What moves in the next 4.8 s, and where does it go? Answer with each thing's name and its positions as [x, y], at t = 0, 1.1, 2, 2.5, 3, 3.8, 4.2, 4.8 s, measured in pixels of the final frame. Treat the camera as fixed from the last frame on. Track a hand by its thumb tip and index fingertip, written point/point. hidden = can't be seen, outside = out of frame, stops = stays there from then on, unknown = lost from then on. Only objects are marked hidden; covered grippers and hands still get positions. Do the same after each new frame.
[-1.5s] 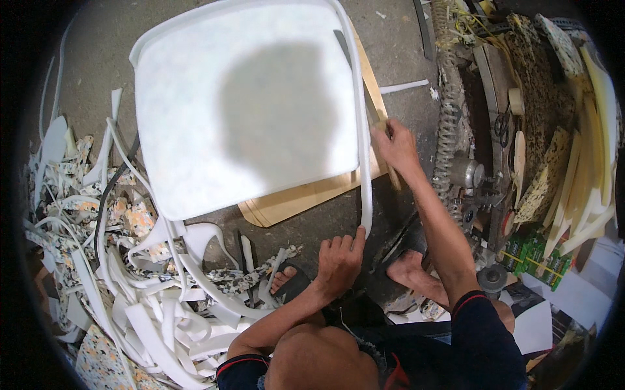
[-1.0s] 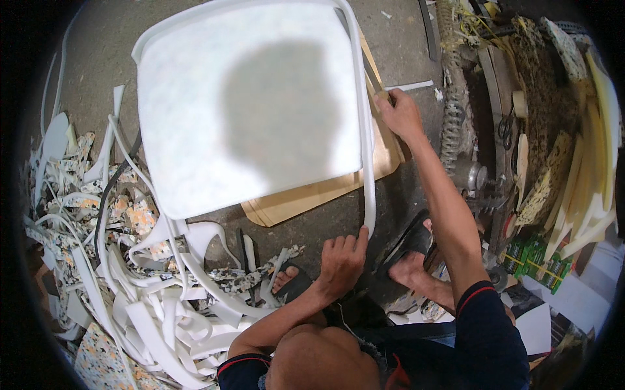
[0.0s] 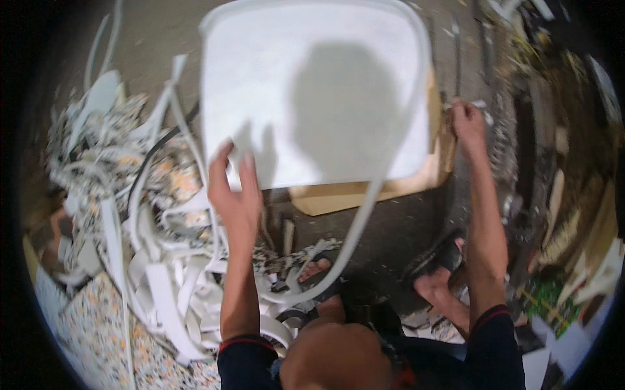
white foam seat cushion: [314, 96] [325, 119] [315, 114] stops
long knife with wooden handle: [456, 96] [451, 221] [392, 221] [403, 213] [415, 199] [428, 178] [430, 167] [430, 130]
long white foam strip: [369, 200] [369, 200] [392, 217] [391, 219] [396, 222] [398, 226] stops
left hand: [252, 161]/[231, 148] outside [383, 227]/[380, 224] [383, 233]/[380, 227] [388, 237]/[386, 231] [393, 242]/[390, 238] [393, 245]/[390, 239] [395, 248]/[391, 244]
right hand: [452, 100]/[450, 108] [439, 238]/[436, 227] [390, 252]/[400, 244] [397, 246]/[406, 240] [413, 227]/[421, 222] [432, 207]/[439, 202] [434, 194]/[442, 190] [435, 155]/[443, 150]

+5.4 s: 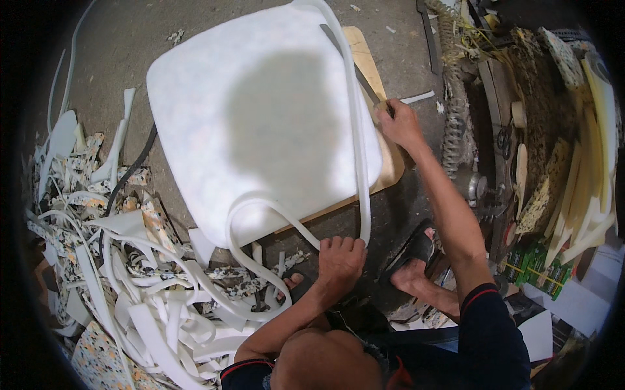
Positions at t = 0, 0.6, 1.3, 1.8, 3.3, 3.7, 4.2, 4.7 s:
long knife with wooden handle: [370, 92] [362, 75] [358, 67] [375, 120] [364, 232] [365, 224] [373, 223] [381, 216]
long white foam strip: [365, 232] [366, 237] [214, 156] [214, 156] [211, 158] stops
left hand: [363, 253]/[358, 249] [363, 258]/[359, 253] [162, 137]/[161, 148] [167, 82]/[137, 90] [347, 238]/[343, 234] [349, 244]/[346, 237] [354, 248]/[352, 244] [356, 250]/[354, 245]
right hand: [376, 108]/[385, 106] [369, 91]/[378, 92] [357, 72]/[360, 82] [369, 131]/[364, 138] [364, 265]/[374, 256] [363, 256]/[373, 248] [372, 252]/[381, 245] [382, 242]/[391, 236]

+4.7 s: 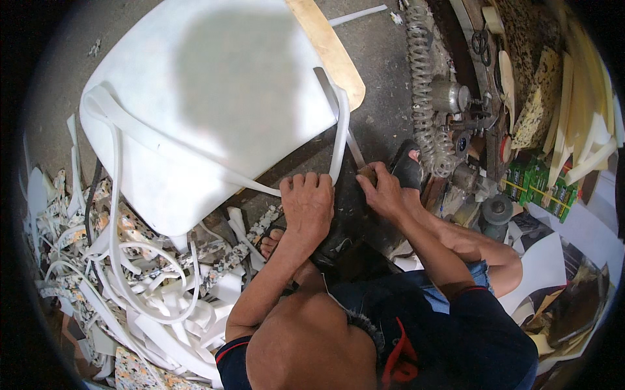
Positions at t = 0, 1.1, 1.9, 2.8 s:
long knife with wooden handle: [353, 146] [369, 76] [374, 62] [374, 62]
long white foam strip: [166, 143] [144, 157] [162, 119] [100, 280]
left hand: [329, 191]/[324, 185] [155, 173]/[141, 175] [180, 150]/[146, 137] [96, 266]/[86, 274]
right hand: [360, 175]/[370, 166] [369, 92]/[378, 89] [292, 102]/[303, 66] [305, 80]/[324, 57]

